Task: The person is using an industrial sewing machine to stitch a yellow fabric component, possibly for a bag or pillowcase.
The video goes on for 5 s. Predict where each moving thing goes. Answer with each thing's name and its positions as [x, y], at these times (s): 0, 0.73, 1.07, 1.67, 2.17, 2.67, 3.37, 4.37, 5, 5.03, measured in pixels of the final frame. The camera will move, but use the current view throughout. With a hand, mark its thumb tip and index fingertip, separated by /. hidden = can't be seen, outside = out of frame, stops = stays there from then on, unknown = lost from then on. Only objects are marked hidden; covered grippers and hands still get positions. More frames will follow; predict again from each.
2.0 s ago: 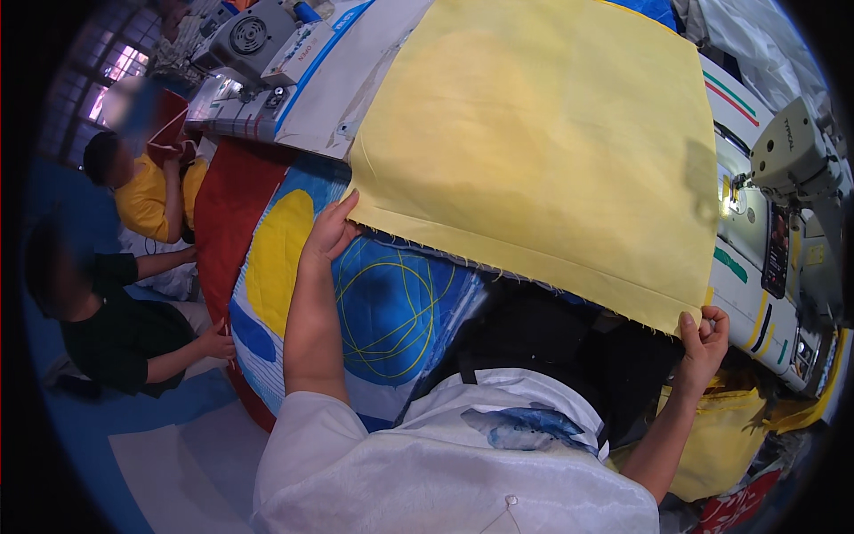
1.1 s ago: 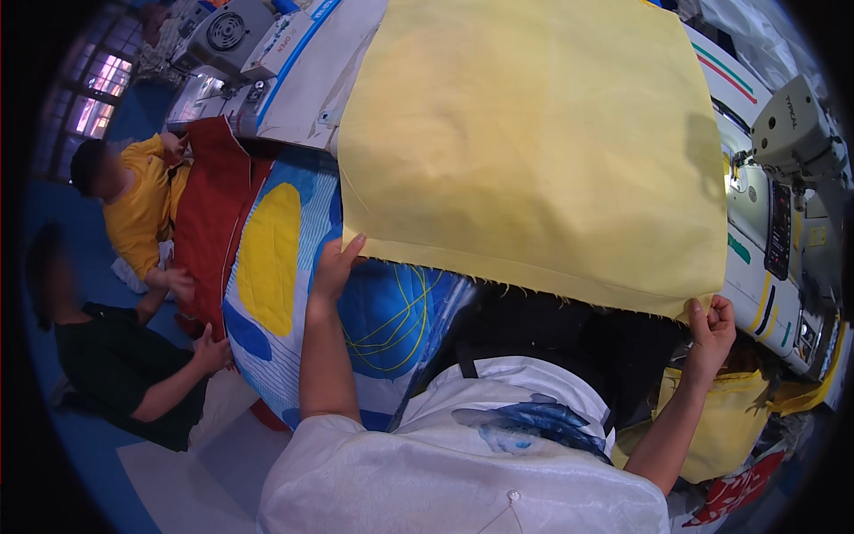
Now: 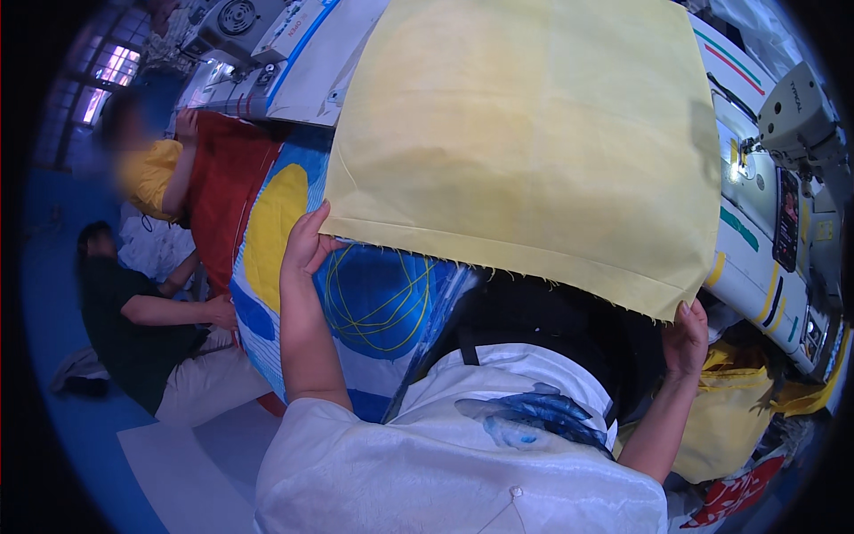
yellow fabric panel: [531, 133] [552, 129] [557, 133] [550, 116] [540, 118] [563, 109] [545, 106] [534, 105] [577, 91] [578, 90]
left hand: [325, 202]/[346, 204] [312, 201]/[329, 199] [307, 198]/[321, 191] [309, 200]/[324, 189] [318, 199]/[333, 191] [376, 119]/[369, 94] [346, 75]/[331, 73] [328, 67]/[321, 69] [580, 52]/[578, 20] [581, 51]/[577, 20]
right hand: [686, 306]/[676, 285] [668, 298]/[660, 287] [662, 304]/[660, 293] [646, 307]/[652, 295] [642, 313]/[650, 319] [644, 303]/[653, 305] [629, 318]/[626, 306] [620, 314]/[614, 311] [615, 310]/[609, 298] [614, 311]/[607, 298]

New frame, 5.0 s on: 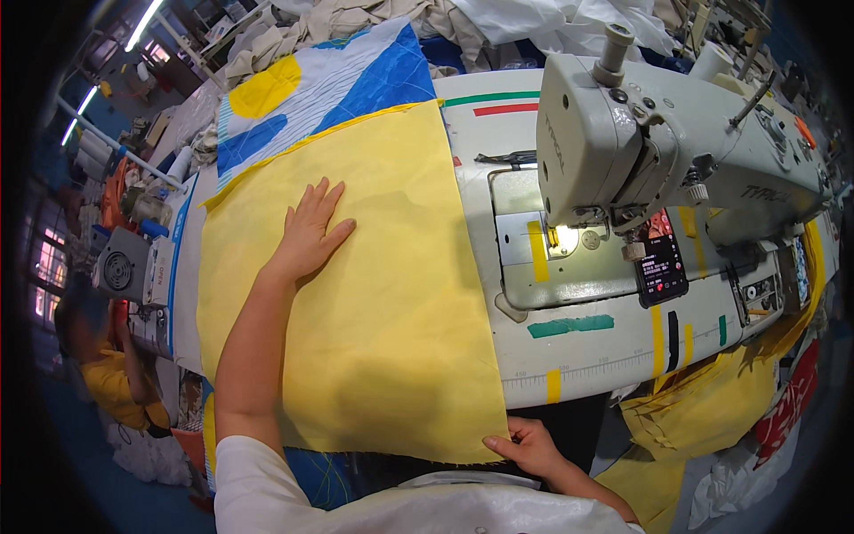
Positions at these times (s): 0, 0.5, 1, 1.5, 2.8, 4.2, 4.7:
yellow fabric panel: [354, 280] [371, 267] [393, 257] [428, 313] [424, 322] [419, 273] [431, 314]
blue patterned quilted panel: [324, 83] [322, 87] [355, 85] [377, 105] [403, 129] [304, 103] [303, 115]
left hand: [350, 225]/[339, 187] [427, 113]/[419, 95] [468, 102]/[461, 95] [524, 138]/[516, 127] [445, 240]/[442, 197] [392, 269]/[385, 229] [516, 466]/[535, 445]
right hand: [487, 442]/[480, 430] [487, 448]/[476, 441] [519, 481]/[508, 465] [535, 496]/[530, 496] [535, 496]/[525, 492] [542, 437]/[533, 430] [561, 471]/[572, 446]

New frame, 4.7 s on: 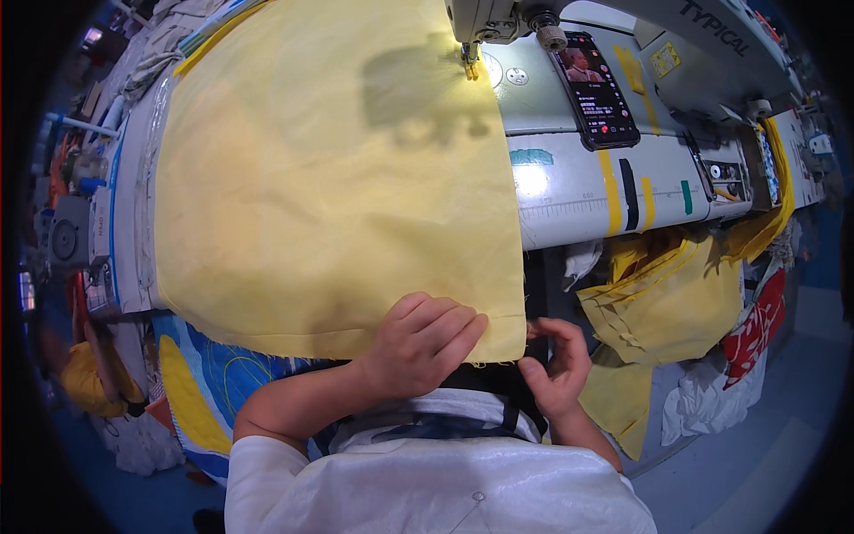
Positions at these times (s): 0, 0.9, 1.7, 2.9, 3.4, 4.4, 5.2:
yellow fabric panel: [340, 167] [323, 91] [311, 65] [322, 29] [316, 36] [308, 55] [315, 245]
blue patterned quilted panel: [220, 19] outside outside outside outside outside [107, 247]
left hand: [461, 349]/[479, 318] [255, 153]/[232, 116] [454, 206]/[480, 153] [440, 143]/[455, 83] [440, 133]/[455, 76] [258, 74]/[250, 50] [239, 164]/[230, 128]
right hand: [517, 354]/[526, 323] [512, 241]/[497, 225] [500, 179]/[490, 158] [494, 160]/[496, 133] [695, 290]/[676, 255] [434, 358]/[427, 328] [447, 392]/[439, 370]

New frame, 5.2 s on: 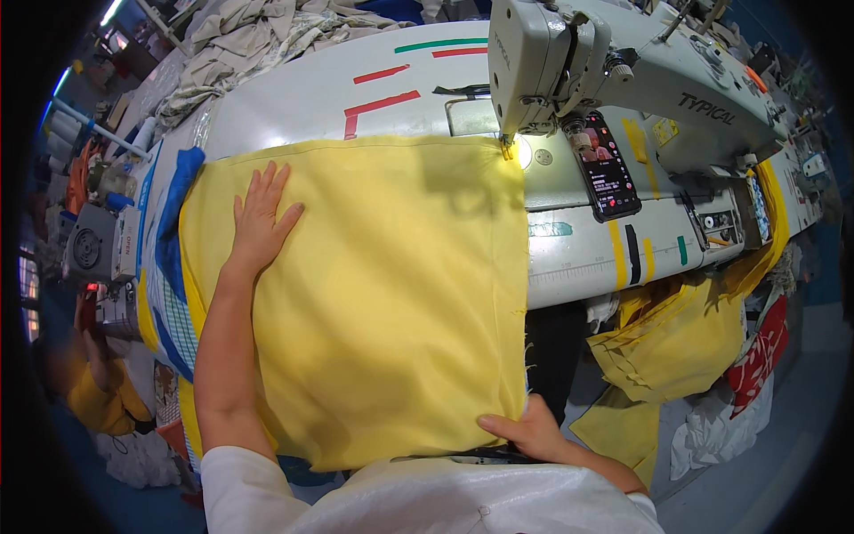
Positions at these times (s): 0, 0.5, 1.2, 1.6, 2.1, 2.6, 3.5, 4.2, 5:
yellow fabric panel: [374, 294] [387, 285] [379, 215] [387, 234] [393, 272] [389, 253] [381, 181] [389, 133] [381, 127]
blue patterned quilted panel: [167, 267] [183, 279] [185, 222] [197, 252] [198, 289] [194, 285] [200, 201] [219, 170] [215, 162]
left hand: [298, 211]/[290, 176] [282, 281]/[261, 239] [291, 161]/[275, 136] [440, 328]/[445, 285] [516, 412]/[535, 393] [516, 404]/[529, 389] [301, 198]/[280, 162] [444, 208]/[460, 169] [485, 246]/[507, 207]
right hand: [482, 421]/[474, 404] [519, 406]/[507, 404] [525, 339]/[503, 337] [545, 360]/[523, 351] [530, 380]/[524, 379] [541, 378]/[545, 361] [545, 294]/[534, 280] [542, 241]/[532, 219] [536, 236]/[525, 217]

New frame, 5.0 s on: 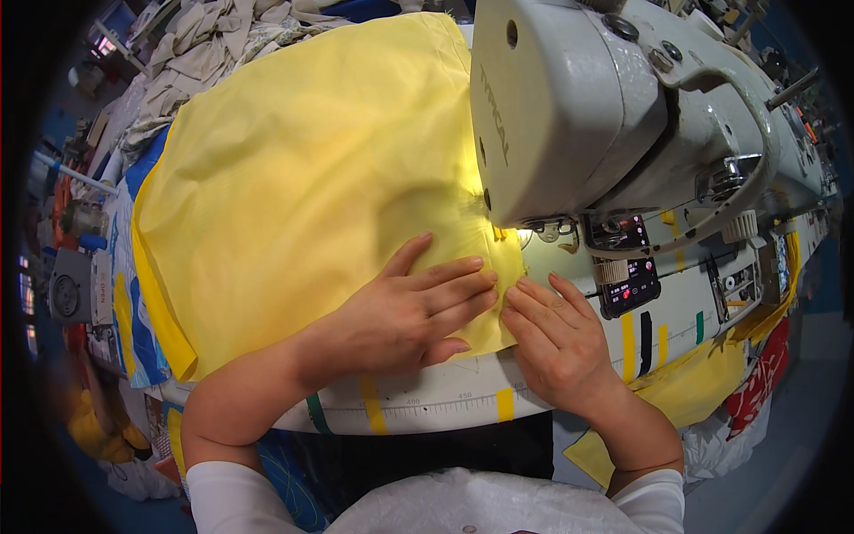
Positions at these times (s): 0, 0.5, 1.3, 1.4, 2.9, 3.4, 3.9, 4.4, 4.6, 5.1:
yellow fabric panel: [320, 194] [317, 176] [328, 176] [328, 176] [325, 333] [377, 394] [374, 358] [379, 356] [368, 342] [356, 336]
blue patterned quilted panel: [127, 280] [130, 270] [129, 273] [129, 273] [298, 525] [255, 529] [290, 522] [286, 520] [291, 520] [279, 522]
left hand: [459, 346]/[489, 298] [451, 301]/[481, 253] [472, 292]/[486, 265] [473, 286]/[482, 263] [207, 193]/[209, 164] [214, 335]/[203, 309] unknown
right hand: [524, 334]/[511, 313] [515, 328]/[519, 297] [523, 321]/[526, 301] [523, 320]/[526, 300] [397, 484]/[384, 452] [543, 508]/[534, 471] [506, 467]/[503, 452] [512, 471]/[508, 454] [515, 449]/[509, 432] [497, 496]/[474, 465]

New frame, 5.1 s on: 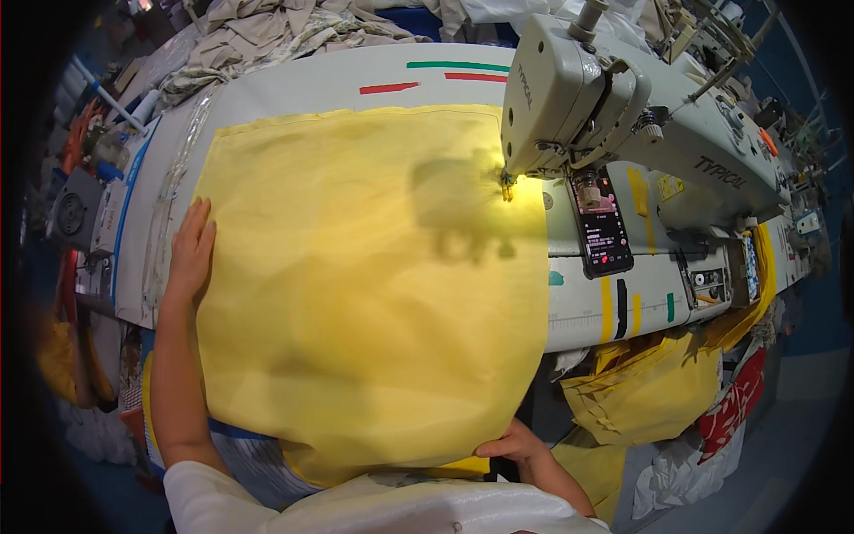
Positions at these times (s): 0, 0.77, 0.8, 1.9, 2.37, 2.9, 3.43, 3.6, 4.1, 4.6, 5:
yellow fabric panel: [367, 280] [373, 282] [374, 279] [366, 246] [371, 218] [364, 208] [368, 207] [373, 212] [388, 230] [401, 235] [352, 231]
blue patterned quilted panel: [254, 465] [292, 460] [294, 457] [324, 454] [352, 430] [345, 419] [349, 415] [354, 418] [392, 396] [351, 434] [358, 435]
left hand: [210, 225]/[206, 199] [220, 252]/[206, 218] [220, 247]/[206, 214] [212, 262]/[199, 231] [215, 232]/[203, 203] [203, 273]/[188, 246] [199, 270]/[186, 241] [224, 271]/[207, 233] [462, 308]/[465, 303] [479, 377]/[495, 368] [416, 378]/[437, 368]
right hand: [480, 458]/[459, 426] [495, 439]/[485, 424] [495, 436]/[485, 422] [500, 434]/[487, 418] [503, 396]/[495, 383] [480, 450]/[470, 422] [481, 434]/[472, 426] [475, 435]/[467, 424] [475, 435]/[466, 429] [474, 436]/[466, 430] [482, 429]/[475, 419]

